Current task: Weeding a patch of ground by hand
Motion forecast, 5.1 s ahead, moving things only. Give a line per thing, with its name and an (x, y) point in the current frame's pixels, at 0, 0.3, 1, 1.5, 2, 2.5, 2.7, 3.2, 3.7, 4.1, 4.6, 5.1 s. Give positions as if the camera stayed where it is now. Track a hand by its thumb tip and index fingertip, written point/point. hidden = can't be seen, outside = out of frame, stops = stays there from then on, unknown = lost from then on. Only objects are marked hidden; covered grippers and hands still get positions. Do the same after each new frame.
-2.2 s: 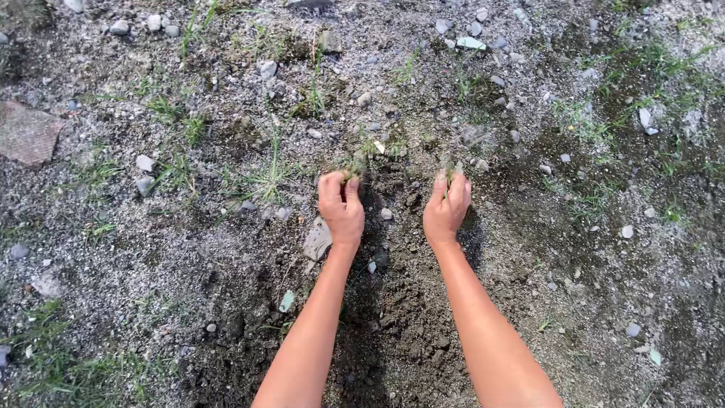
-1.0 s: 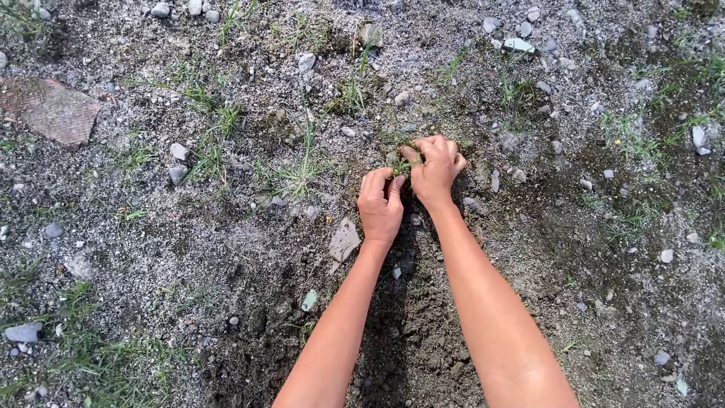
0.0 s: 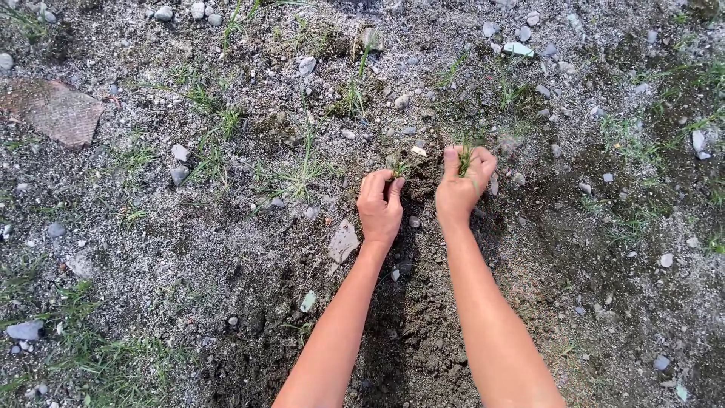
small bundle of green weeds: (398, 168) (341, 317) (341, 317) (341, 317) (305, 347) (234, 275) (213, 296) stops
small grass tuft: (464, 160) (437, 167) (428, 155) (420, 252) hidden hidden hidden hidden hidden hidden hidden hidden
thin grass sprig: (355, 96) (355, 96) (353, 85) (301, 242) hidden hidden hidden hidden hidden hidden hidden hidden
left hand: (402, 178)/(396, 178) (389, 155)/(381, 154) (354, 86)/(353, 84) (300, 262)/(297, 251) outside/(282, 326) (138, 399)/(120, 347) (205, 366)/(197, 329) (290, 292)/(296, 260) (319, 243)/(326, 211) (255, 192)/(264, 192) (262, 169)/(276, 172) (296, 178)/(302, 180)
right hand: (452, 148)/(456, 151) (435, 156)/(440, 144) (425, 152)/(428, 143) (407, 246)/(401, 240) (290, 383)/(292, 333) (181, 329)/(211, 271) (285, 270)/(284, 242) (317, 291)/(299, 270) (368, 230)/(360, 232) (316, 172)/(311, 167) (325, 176)/(319, 172) (322, 183)/(331, 190)

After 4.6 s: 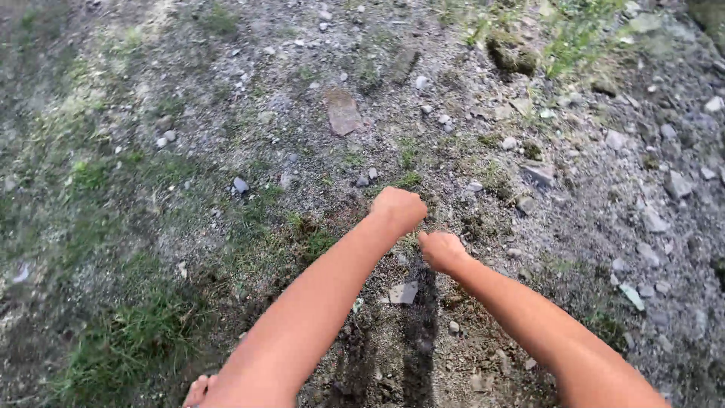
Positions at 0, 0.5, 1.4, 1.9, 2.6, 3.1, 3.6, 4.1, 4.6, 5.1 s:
pale long-bladed grass tuft: (418, 230) (421, 247) (419, 252) (419, 264) (392, 231) (381, 223) hidden hidden hidden hidden
left hand: (405, 217)/(409, 224) (412, 235)/(414, 239) (410, 254)/(411, 263) (413, 265)/(413, 264) (383, 268)/(376, 239) (356, 262)/(366, 249) (352, 240)/(361, 233) (352, 252)/(360, 241) (345, 245)/(353, 230) (383, 266)/(394, 256)
right hand: (428, 249)/(426, 244) (423, 251)/(423, 259) (426, 252)/(424, 261) (425, 267)/(423, 271) (405, 238)/(411, 243) (388, 236)/(394, 244) (409, 220)/(411, 216) (398, 214)/(400, 215) (352, 260)/(349, 260) (436, 263)/(439, 252)

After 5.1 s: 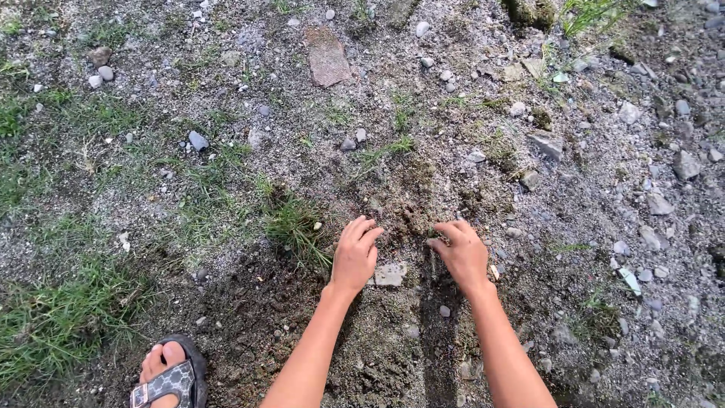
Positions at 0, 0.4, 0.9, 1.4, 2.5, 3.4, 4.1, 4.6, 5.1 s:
leafy grass tuft: (399, 146) (399, 146) (399, 146) (399, 146) (411, 147) (426, 159) (311, 209) hidden hidden
left hand: (369, 242)/(383, 232) (349, 244)/(360, 231) (339, 215)/(342, 208) (360, 181)/(360, 180) (354, 173)/(350, 160) (360, 165)/(355, 165) (284, 223)/(278, 227) (296, 199)/(306, 185) (384, 165)/(364, 142)
right hand: (428, 242)/(432, 230) (443, 228)/(443, 229) (332, 242)/(331, 239) (391, 182)/(389, 180) (403, 145)/(416, 142) (413, 152)/(414, 156) (316, 216)/(312, 206) (311, 219)/(297, 210) (402, 130)/(408, 119)

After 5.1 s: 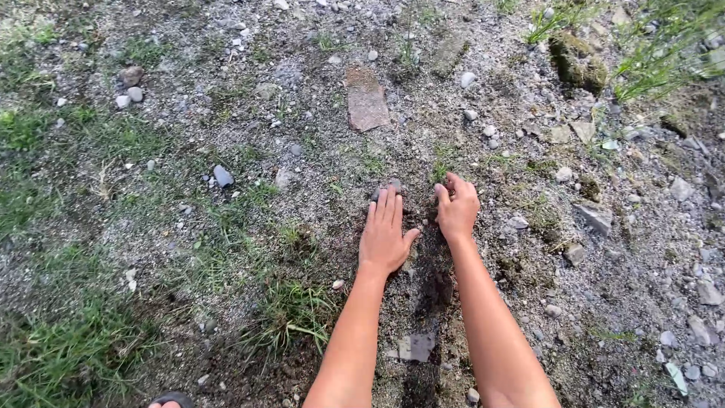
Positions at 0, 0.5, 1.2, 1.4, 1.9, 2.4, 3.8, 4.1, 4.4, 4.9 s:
large pile of pulled grass: (68, 354) (68, 354) (68, 354) (68, 354) (68, 354) (68, 354) (61, 369) outside outside outside
left hand: (421, 226)/(400, 196) (407, 220)/(375, 186) (411, 233)/(385, 193) (413, 225)/(384, 191) (410, 224)/(384, 191) (338, 218)/(333, 187) (23, 397)/(19, 372) outside (19, 392)/(20, 368) (54, 376)/(49, 350)
right hand: (439, 185)/(446, 174) (442, 169)/(441, 178) (365, 162)/(376, 163) (370, 164)/(375, 172) (389, 144)/(387, 161) (379, 246)/(389, 242) (45, 358)/(76, 318) outside outside (328, 330)/(328, 313)

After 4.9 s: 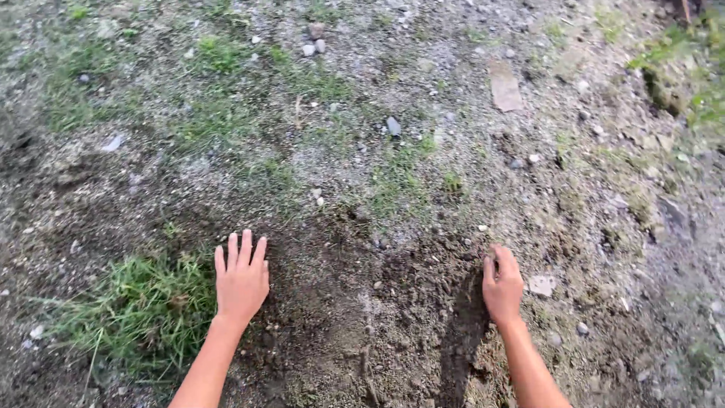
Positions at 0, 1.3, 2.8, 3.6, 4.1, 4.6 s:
grass clump with soil-covered roots: hidden (404, 189) (389, 187) (364, 221) (351, 220) (329, 251)
left hand: (264, 262)/(263, 239) (388, 236)/(384, 209) (305, 264)/(311, 224) (299, 269)/(301, 235) (318, 257)/(305, 228) (331, 268)/(308, 236)
right hand: (487, 258)/(491, 245) (420, 202)/(422, 203) (389, 196)/(400, 209) (372, 215)/(377, 220) (365, 226)/(363, 225) (333, 269)/(336, 233)

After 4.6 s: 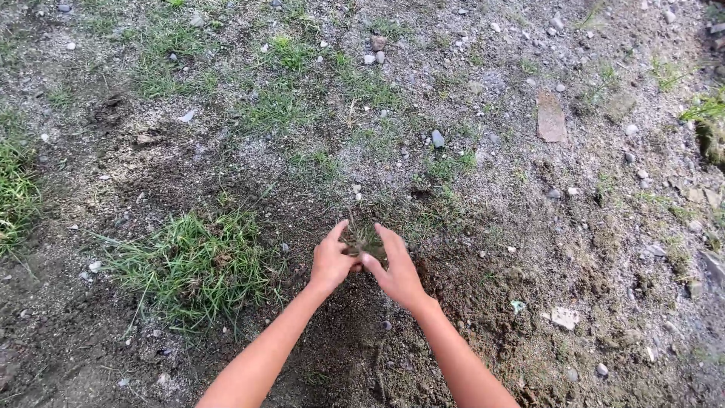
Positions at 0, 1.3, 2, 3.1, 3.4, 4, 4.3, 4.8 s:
grass clump with soil-covered roots: (362, 241) (358, 233) (361, 246) (381, 233) (381, 233) (381, 233) (381, 233) (380, 225)
left hand: (362, 257)/(344, 224) (367, 250)/(353, 222) (360, 258)/(362, 239) (370, 249)/(377, 234) (368, 251)/(376, 236) (354, 245)/(347, 210) (362, 251)/(355, 208) (377, 250)/(380, 239)
right hand: (366, 257)/(373, 224) (411, 221)/(408, 228) (425, 231)/(432, 227) (434, 218)/(439, 199) (435, 216)/(445, 223) (447, 220)/(449, 223) (422, 232)/(441, 206) (448, 226)/(449, 219)

